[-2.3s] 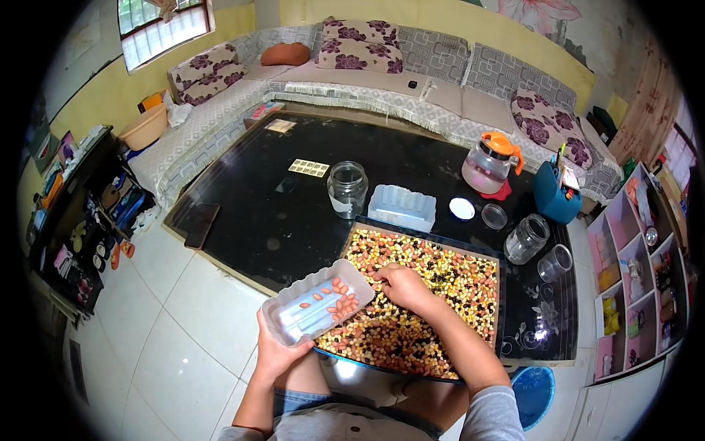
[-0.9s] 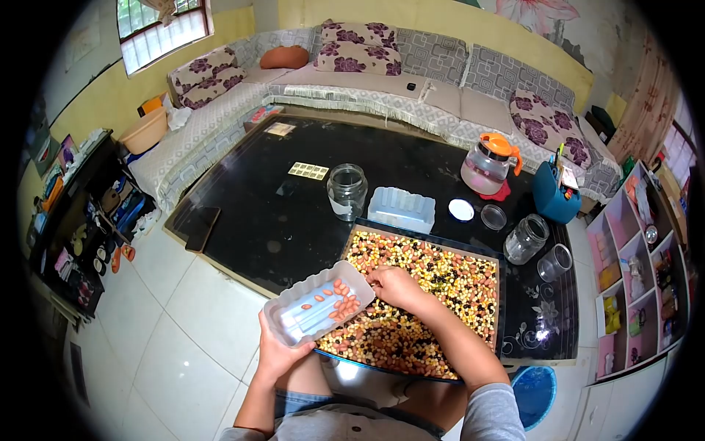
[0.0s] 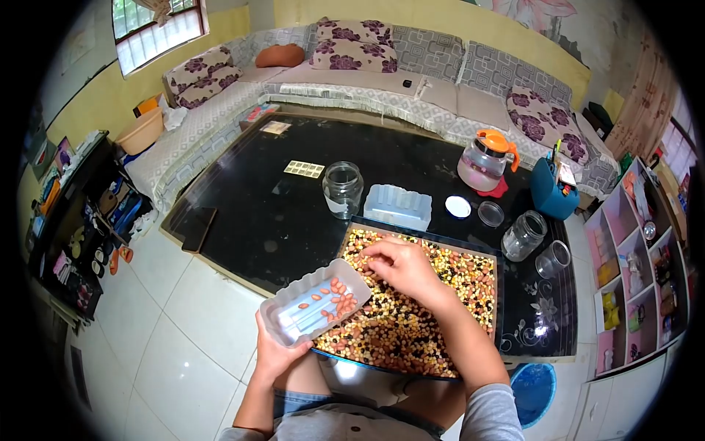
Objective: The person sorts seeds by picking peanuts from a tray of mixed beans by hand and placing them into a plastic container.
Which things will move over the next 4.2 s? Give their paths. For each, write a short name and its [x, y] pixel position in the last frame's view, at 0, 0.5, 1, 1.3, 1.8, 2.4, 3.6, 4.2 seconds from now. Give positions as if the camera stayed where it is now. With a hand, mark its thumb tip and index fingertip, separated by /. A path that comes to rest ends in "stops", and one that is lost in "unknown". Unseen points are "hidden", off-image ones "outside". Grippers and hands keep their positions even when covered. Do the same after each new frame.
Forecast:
right hand: [371, 263]/[366, 254] [383, 278]/[376, 276] [359, 269]/[356, 262] [386, 256]/[381, 245] [405, 268]/[403, 263] [348, 282]/[345, 273] [376, 271]/[370, 264] [421, 264]/[421, 257]

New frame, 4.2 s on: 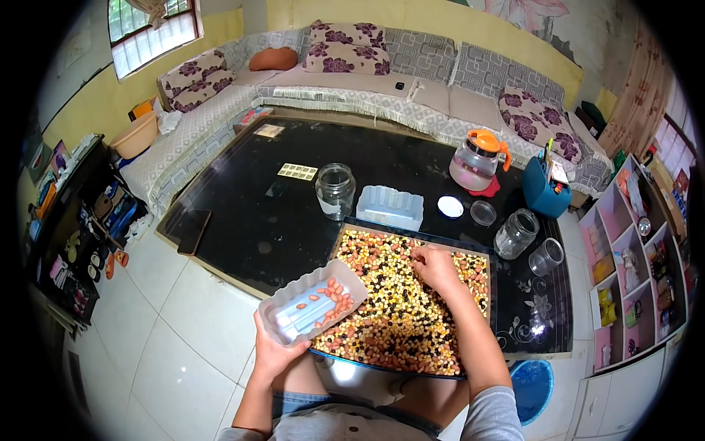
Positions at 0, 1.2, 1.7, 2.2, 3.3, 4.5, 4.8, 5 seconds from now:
translucent scalloped plastic container: [313, 303] hidden [312, 293] stops
right hand: [414, 263]/[414, 256] [407, 256]/[403, 250] [406, 262]/[406, 261] [352, 269]/[349, 261] [408, 262]/[399, 254] [395, 247]/[391, 240] [387, 257]/[383, 244] [396, 253]/[390, 247]

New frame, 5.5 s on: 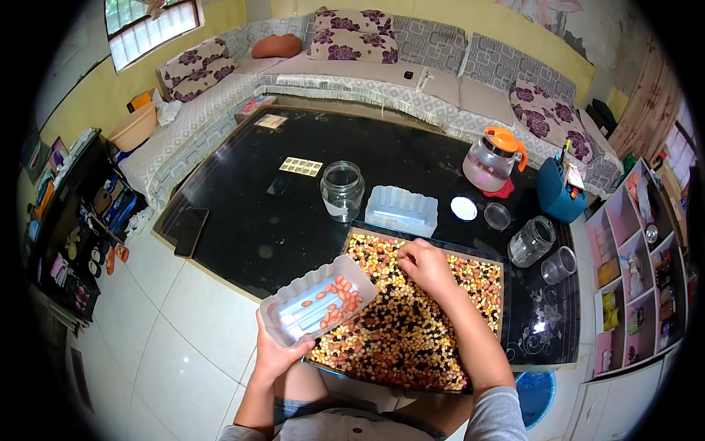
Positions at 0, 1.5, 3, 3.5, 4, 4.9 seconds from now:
right hand: [404, 260]/[402, 256] [365, 275]/[363, 268] [416, 260]/[412, 250] [433, 270]/[433, 265] [388, 270]/[385, 262] [425, 266]/[422, 257]

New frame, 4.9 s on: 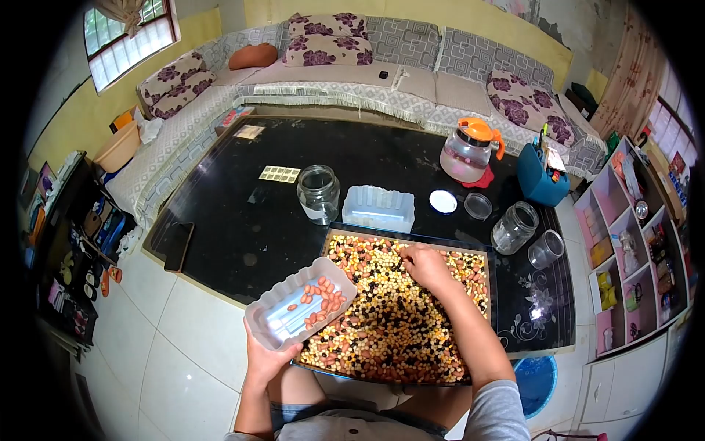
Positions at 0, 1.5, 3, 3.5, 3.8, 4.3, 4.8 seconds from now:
right hand: [406, 262]/[403, 253] [406, 266]/[409, 264] [393, 257]/[392, 255] [382, 262]/[379, 255] [411, 257]/[410, 253] [377, 258]/[375, 251] [393, 254]/[387, 242]

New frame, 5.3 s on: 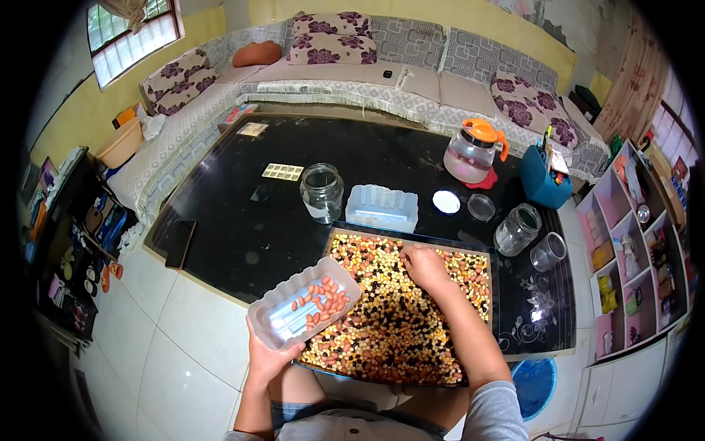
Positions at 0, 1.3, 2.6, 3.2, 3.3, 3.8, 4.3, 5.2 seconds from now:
right hand: [409, 257]/[404, 254] [406, 259]/[402, 257] [418, 263]/[415, 262] [336, 283]/[330, 278] [338, 283]/[332, 278] [406, 261]/[398, 255] [394, 260]/[390, 248] [388, 245]/[385, 239]

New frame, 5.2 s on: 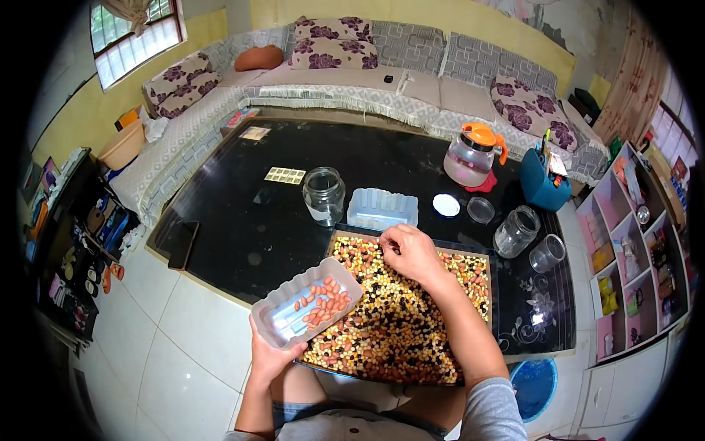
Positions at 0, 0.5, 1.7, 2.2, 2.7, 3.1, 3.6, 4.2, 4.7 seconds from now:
right hand: [388, 246]/[386, 240] [372, 253]/[370, 249] [410, 262]/[411, 258] [347, 280]/[343, 273] [421, 262]/[421, 255] [421, 270]/[422, 268] [332, 291]/[333, 280] [445, 263]/[445, 258] [444, 271]/[440, 269]

